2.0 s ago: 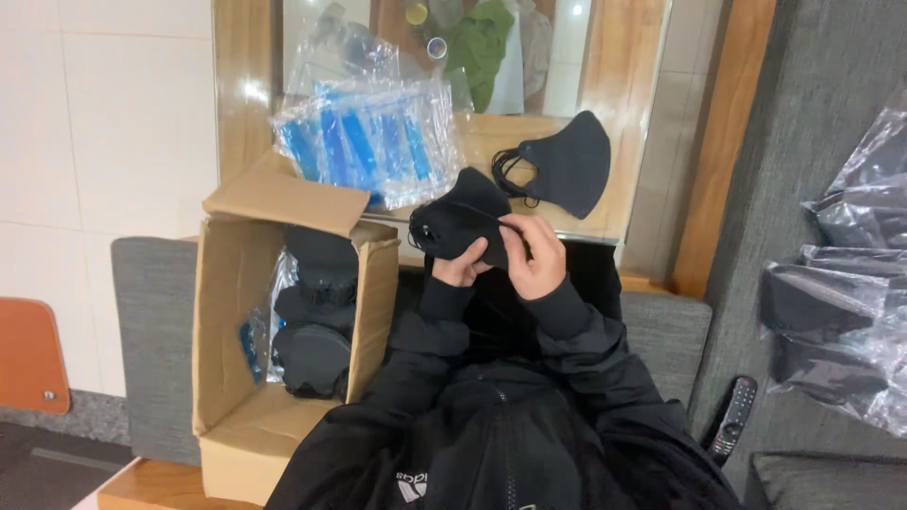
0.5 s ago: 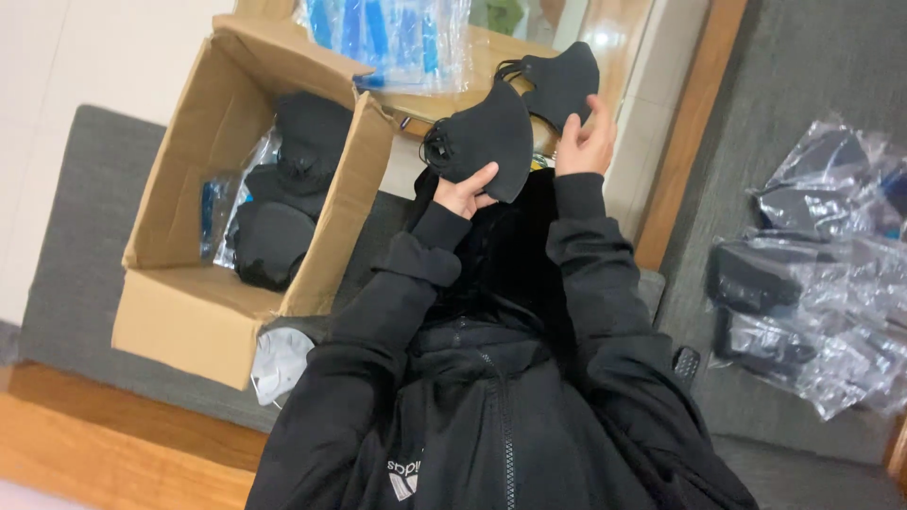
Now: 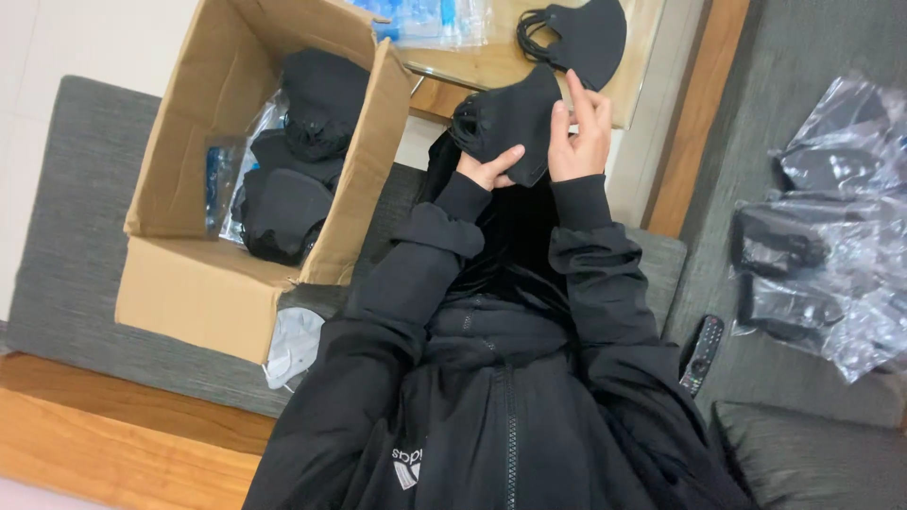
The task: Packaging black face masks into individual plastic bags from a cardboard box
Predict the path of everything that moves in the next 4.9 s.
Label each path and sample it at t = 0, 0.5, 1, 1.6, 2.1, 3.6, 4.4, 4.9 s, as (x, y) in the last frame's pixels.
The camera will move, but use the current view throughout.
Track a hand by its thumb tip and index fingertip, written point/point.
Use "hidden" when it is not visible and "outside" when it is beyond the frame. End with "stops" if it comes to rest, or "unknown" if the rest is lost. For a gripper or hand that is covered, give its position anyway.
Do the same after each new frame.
stack of black face masks: (507, 125) (498, 119) (496, 107) (498, 100) (490, 101) (498, 105) (489, 118) (481, 103)
black face mask: hidden (498, 120) (507, 101) (597, 36) (584, 38) (581, 63) (581, 63) hidden
black face mask: hidden hidden hidden hidden hidden (498, 105) (507, 100) (578, 64)
left hand: (522, 149)/(508, 120) (520, 139)/(491, 121) (520, 130)/(498, 111) (516, 129)/(495, 99) (498, 133)/(485, 96) (523, 132)/(492, 111) (512, 129)/(484, 106) (496, 118)/(475, 101)
right hand: (561, 102)/(571, 73) (535, 128)/(546, 103) (553, 121)/(551, 120) (609, 69)/(619, 60) (597, 26)/outside (533, 128)/(549, 94) (570, 106)/(570, 95) (594, 97)/(606, 87)

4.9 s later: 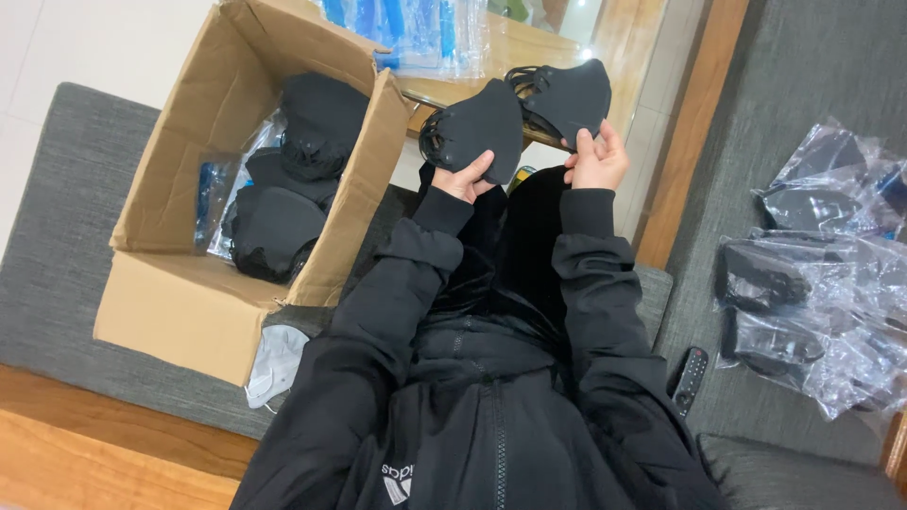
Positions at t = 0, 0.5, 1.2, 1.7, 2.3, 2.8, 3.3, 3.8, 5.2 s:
black face mask: hidden hidden (483, 140) (488, 142) (482, 138) (573, 91) (569, 99) (565, 101) (573, 102)
left hand: (489, 147)/(469, 130) (492, 151)/(470, 127) (496, 155)/(471, 130) (505, 165)/(487, 136) (503, 165)/(488, 137) (492, 160)/(478, 135) (488, 155)/(472, 128) (495, 156)/(482, 131) (498, 160)/(481, 135)
right hand: (584, 132)/(596, 122) (583, 132)/(604, 116) (524, 154)/(541, 130) (530, 164)/(538, 135) (520, 162)/(521, 154) (575, 121)/(582, 120) (575, 129)/(605, 112) (572, 128)/(589, 108) (509, 150)/(527, 113)

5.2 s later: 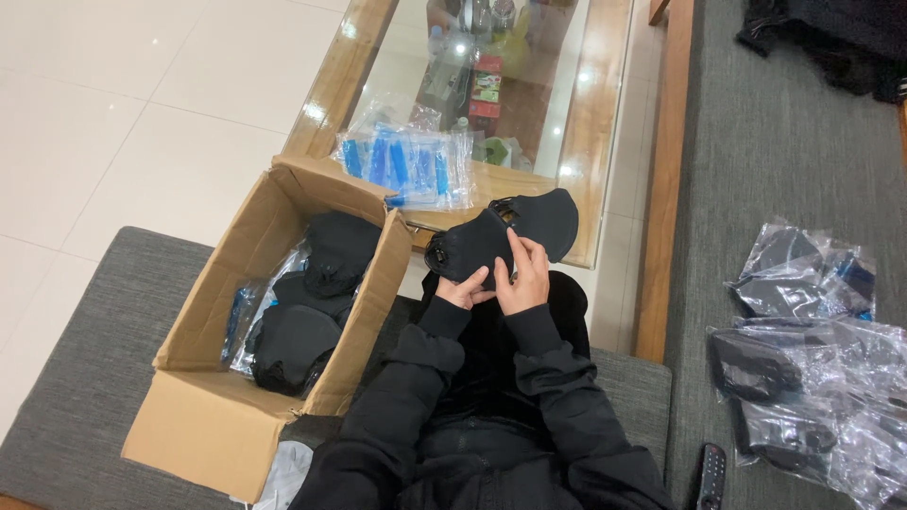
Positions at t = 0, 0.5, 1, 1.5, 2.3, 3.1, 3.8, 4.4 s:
black face mask: (472, 248) (473, 243) (544, 208) (544, 216) stops
right hand: (498, 258)/(509, 230) (497, 261)/(502, 254) (550, 232)/(553, 231) (560, 234)/(575, 226) (513, 252)/(530, 231) (510, 264)/(516, 246) (510, 264)/(517, 240) (505, 262)/(510, 248)

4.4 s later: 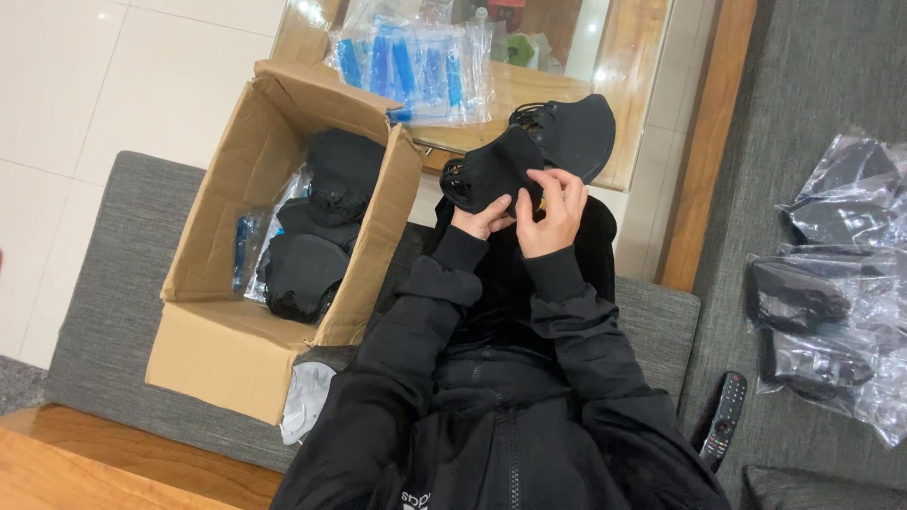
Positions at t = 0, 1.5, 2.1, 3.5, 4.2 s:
black face mask: (492, 174) (567, 130) (573, 135) (573, 135) hidden
black face mask: hidden hidden (494, 174) (492, 176) (574, 129)
left hand: (516, 196)/(497, 175) (505, 188)/(479, 162) (514, 194)/(492, 170) stops
right hand: (521, 187)/(527, 170) (574, 153)/(603, 123) (533, 177)/(545, 150) (531, 192)/(530, 178) (585, 151)/(603, 141)

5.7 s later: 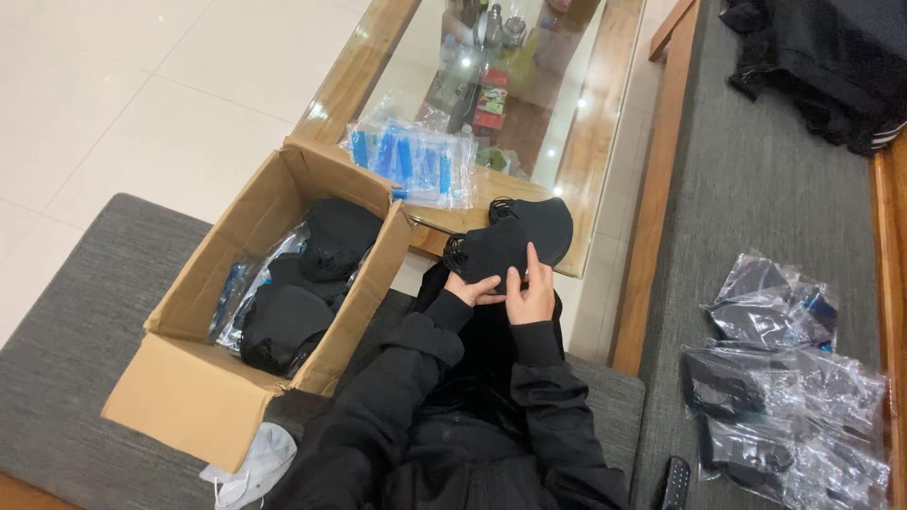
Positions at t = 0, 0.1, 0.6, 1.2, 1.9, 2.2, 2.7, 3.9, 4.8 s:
stack of black face masks: (488, 254) (488, 254) (478, 253) (476, 249) (479, 251) (476, 249) (490, 252) (477, 250) (472, 243)
black face mask: (488, 254) (488, 254) (480, 254) (542, 221) (539, 223) (540, 225) (547, 225) (547, 225) hidden
black face mask: hidden hidden hidden hidden hidden hidden (490, 251) (480, 249) (547, 220)
left hand: (504, 278)/(491, 258) (503, 278)/(490, 260) (497, 278)/(481, 258) (491, 274)/(483, 262) (489, 274)/(481, 255) (488, 275)/(481, 258) (498, 274)/(492, 255) (500, 277)/(488, 256) (485, 268)/(478, 262)
right hand: (513, 270)/(530, 245) (512, 273)/(529, 244) (498, 285)/(502, 282) (551, 253)/(555, 247) (548, 247)/(570, 233) (554, 251)/(563, 234) (522, 257)/(528, 242) (504, 271)/(509, 263) (560, 237)/(563, 234)

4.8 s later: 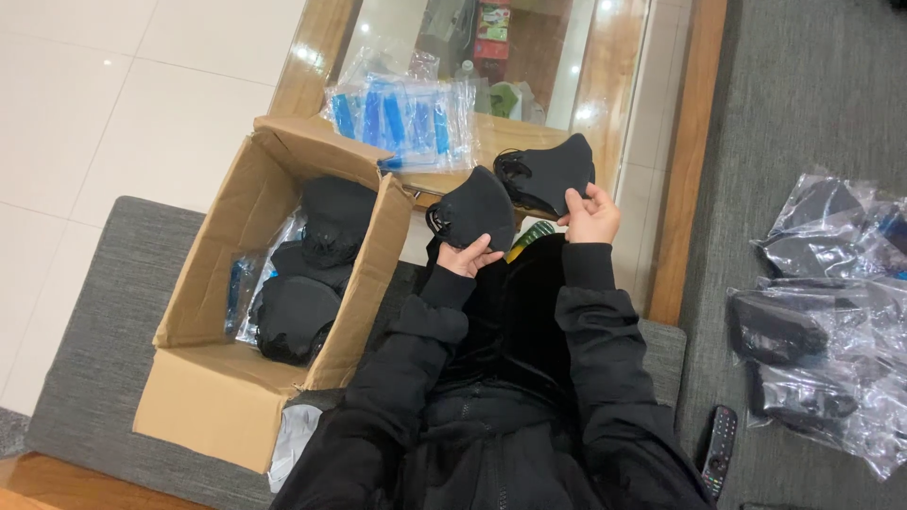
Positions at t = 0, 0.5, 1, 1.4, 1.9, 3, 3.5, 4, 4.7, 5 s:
black face mask: hidden hidden hidden (485, 215) (486, 218) (482, 223) (481, 221) (483, 219) (497, 207) (557, 173)
right hand: (572, 191)/(576, 186) (570, 199)/(579, 178) (567, 199)/(576, 177) (513, 228)/(527, 201) (517, 233)/(531, 199) (515, 225)/(520, 200) (513, 229)/(520, 205) (509, 230)/(516, 212) (526, 219)/(531, 211) (573, 195)/(585, 189)

